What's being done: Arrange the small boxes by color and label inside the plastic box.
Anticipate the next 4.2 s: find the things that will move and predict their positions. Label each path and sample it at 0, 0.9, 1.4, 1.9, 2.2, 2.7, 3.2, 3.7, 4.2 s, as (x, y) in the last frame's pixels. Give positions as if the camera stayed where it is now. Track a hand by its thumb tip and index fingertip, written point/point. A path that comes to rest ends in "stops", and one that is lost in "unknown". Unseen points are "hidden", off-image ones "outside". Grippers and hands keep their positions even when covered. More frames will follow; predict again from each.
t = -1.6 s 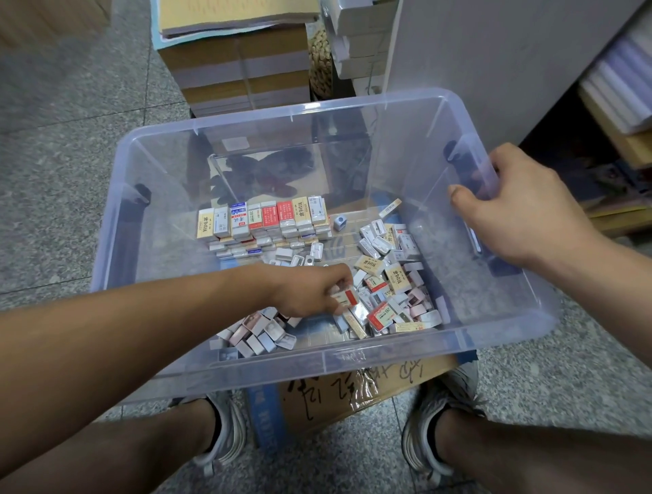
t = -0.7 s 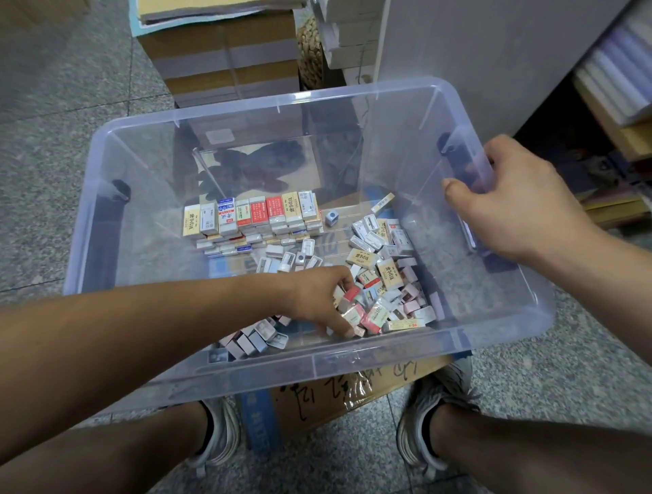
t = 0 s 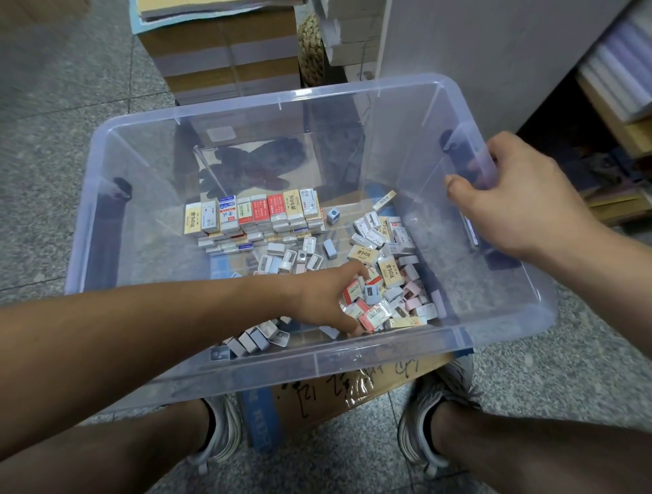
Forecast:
pale blue-white small box: hidden hidden hidden hidden hidden (320, 274) (191, 257) (156, 212) (189, 219)
blue and white small box with red print: hidden hidden hidden hidden hidden (323, 280) (295, 262) (261, 240) hidden
red and pale green small box: hidden hidden hidden (357, 314) (351, 302) (302, 271) (248, 257) (232, 240) (243, 246)
left hand: (359, 333)/(369, 282) (360, 333)/(369, 296) (364, 327)/(368, 301) (352, 331)/(362, 309) (344, 320)/(355, 293) (298, 298)/(310, 266) (255, 291)/(258, 247) (242, 273)/(242, 231) (256, 277)/(246, 245)
right hand: (445, 173)/(475, 175) (447, 172)/(475, 176) (448, 172)/(475, 175) (452, 171)/(480, 175) (453, 171)/(481, 175) (452, 175)/(492, 174) (261, 247)/(275, 225) (268, 204)/(270, 200) (271, 219)/(276, 209)

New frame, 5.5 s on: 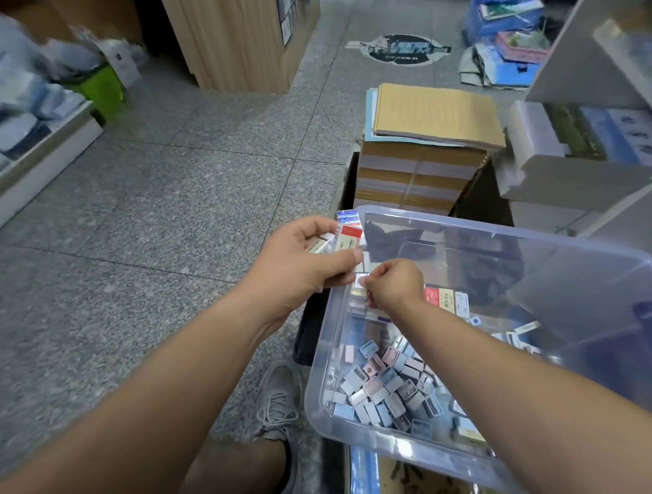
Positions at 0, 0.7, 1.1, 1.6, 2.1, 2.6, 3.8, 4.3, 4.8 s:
blue and white small box with red print: (348, 218) (399, 251) (375, 275) stops
blue and white small box with red print: (363, 262) (359, 267) (356, 254) (372, 255) (394, 293) (390, 285) stops
red and pale green small box: (348, 239) (342, 243) (338, 235) (355, 237) (354, 240) (361, 240) (406, 287) stops
red and pale green small box: hidden hidden hidden hidden (331, 243) (332, 246) (360, 245) (375, 244) (431, 272)
left hand: (360, 260)/(349, 237) (357, 267)/(346, 243) (352, 252)/(336, 231) (367, 255)/(353, 233) (357, 257)/(358, 236) (364, 254)/(361, 235) (369, 256)/(368, 234) (381, 254)/(374, 227) (387, 280)/(406, 251)
right hand: (359, 279)/(368, 285) (404, 247)/(402, 255) (372, 282)/(380, 284) (387, 232)/(376, 252) (402, 281)/(409, 286) (384, 295)/(395, 290) (401, 292)/(413, 294) (416, 288)/(414, 299) (436, 265)/(430, 272)

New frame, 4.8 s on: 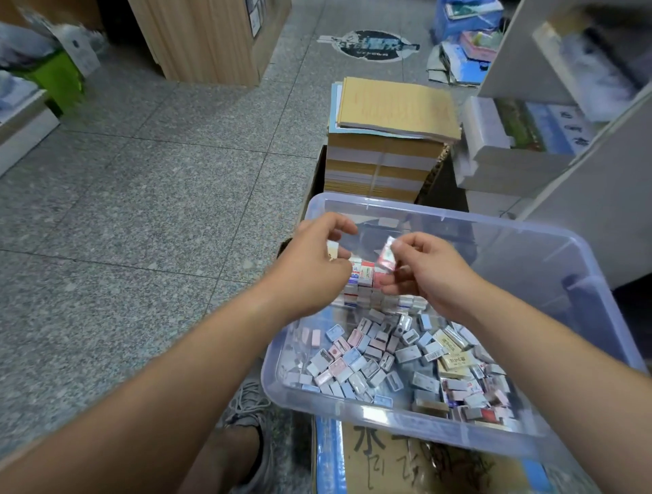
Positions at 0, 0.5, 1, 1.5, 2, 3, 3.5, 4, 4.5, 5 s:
red and pale green small box: (388, 255) (381, 273) stops
tan small box: (332, 250) (334, 243) (351, 254) (409, 277) (394, 278) stops
left hand: (343, 262)/(360, 233) (343, 250)/(344, 231) (357, 237)/(349, 231) (340, 257)/(317, 221) (339, 259)/(318, 229) (435, 373)/(435, 365) (432, 408)/(437, 397) (426, 373)/(420, 379) (428, 409)/(428, 391) (463, 374)/(463, 340)
right hand: (392, 248)/(387, 254) (381, 273)/(386, 278) (358, 244)/(350, 247) (410, 284)/(410, 278) (394, 278)/(403, 285) (581, 312)/(620, 312) (570, 311)/(616, 312) (566, 311)/(613, 312) stops

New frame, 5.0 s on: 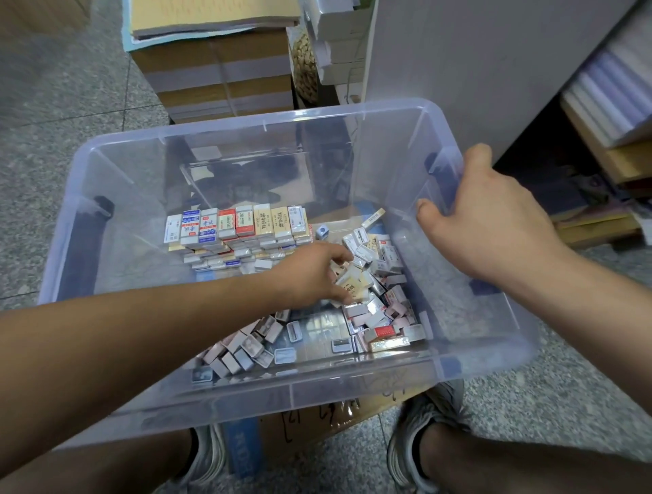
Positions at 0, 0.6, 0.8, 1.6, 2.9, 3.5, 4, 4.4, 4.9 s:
tan small box: hidden hidden hidden (364, 297) (300, 248) (212, 264) (286, 205) (283, 216) (281, 216)
blue and white small box with red print: hidden hidden hidden hidden (304, 285) (216, 331) (203, 299) (218, 283) (212, 266)
tan small box: hidden hidden hidden hidden hidden hidden hidden (196, 248) (189, 233)
tan small box: hidden hidden hidden hidden hidden (159, 261) (163, 247) (182, 235) (176, 224)
left hand: (354, 299)/(354, 262) (363, 307)/(341, 297) (364, 308)/(352, 301) (361, 312)/(356, 305) (295, 262)/(293, 249) (206, 295)/(210, 269) (197, 278)/(193, 244) (210, 261)/(203, 230) (206, 248)/(201, 226)
right hand: (420, 197)/(465, 182) (421, 196)/(465, 181) (421, 196)/(466, 180) (422, 195)/(461, 181) (423, 195)/(469, 178) (209, 271)/(222, 277) (277, 211)/(281, 209) (280, 221)/(293, 216) (219, 216)/(232, 230)

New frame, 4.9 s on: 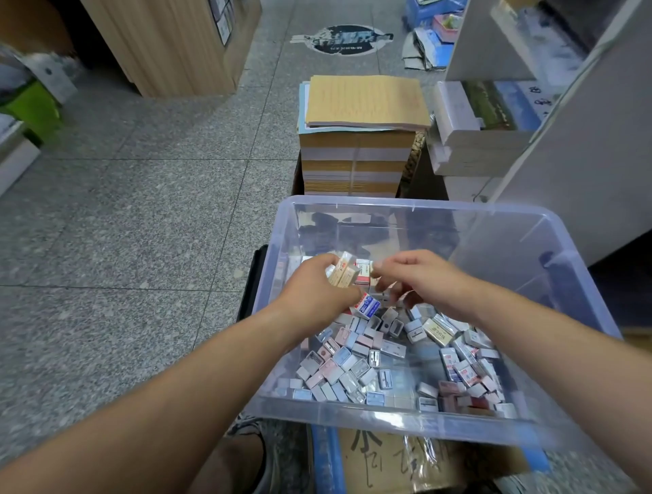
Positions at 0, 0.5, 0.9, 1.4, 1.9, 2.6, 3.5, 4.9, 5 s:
blue and white small box with red print: (368, 307) (417, 271) (406, 276) hidden hidden (407, 277) stops
tan small box: (347, 277) (340, 284) (347, 284) (356, 284) (368, 274) (307, 266) stops
red and pale green small box: hidden hidden hidden (347, 326) (332, 309) (256, 272) (332, 256) (321, 263) (321, 263)
tan small box: (340, 268) (337, 275) (344, 275) (348, 276) (327, 264) (243, 237) (270, 231) (348, 265) (341, 263)
white small box: hidden hidden hidden (337, 283) (305, 276) (221, 248) (245, 246) (265, 252) (268, 250)
left hand: (360, 291)/(357, 274) (361, 298)/(342, 277) (371, 299)/(357, 282) (383, 306)/(377, 284) (338, 286)/(344, 275) (255, 257)/(255, 244) (267, 240)/(266, 239) (274, 261)/(280, 242) (279, 257)/(280, 237)
right hand: (371, 269)/(373, 280) (422, 284)/(422, 281) (409, 284)/(416, 284) (364, 281)/(362, 278) (371, 256)/(370, 265) (309, 258)/(314, 262) (333, 245)/(338, 251) (349, 271)/(347, 270) (341, 268)/(344, 269)

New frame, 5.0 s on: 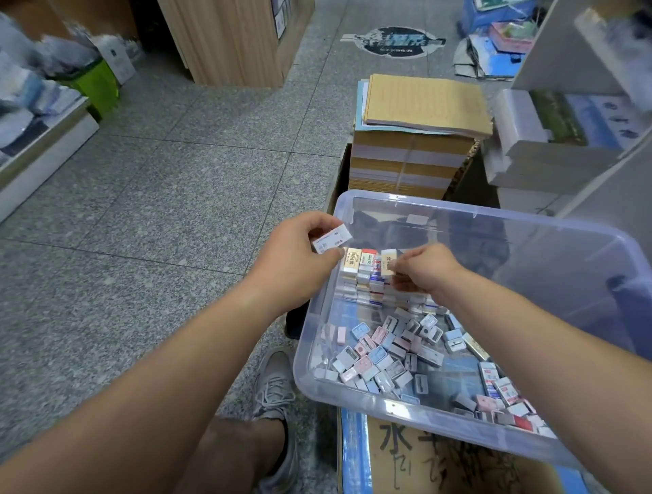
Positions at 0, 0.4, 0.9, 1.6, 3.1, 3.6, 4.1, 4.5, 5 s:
white small box: (332, 239) (351, 249) (393, 253) (395, 268) (434, 274) stops
left hand: (341, 248)/(345, 229) (365, 256)/(356, 234) (364, 256)/(347, 217) (351, 255)/(334, 229) (466, 341)/(480, 340) (505, 389)/(491, 354) (510, 406)/(501, 340) (513, 404)/(507, 350) (511, 403)/(513, 362)
right hand: (389, 267)/(391, 269) (382, 255)/(393, 274) (393, 255)/(396, 261) (393, 267)/(405, 279) (627, 317)/outside (627, 315)/outside (627, 316)/(649, 332) stops

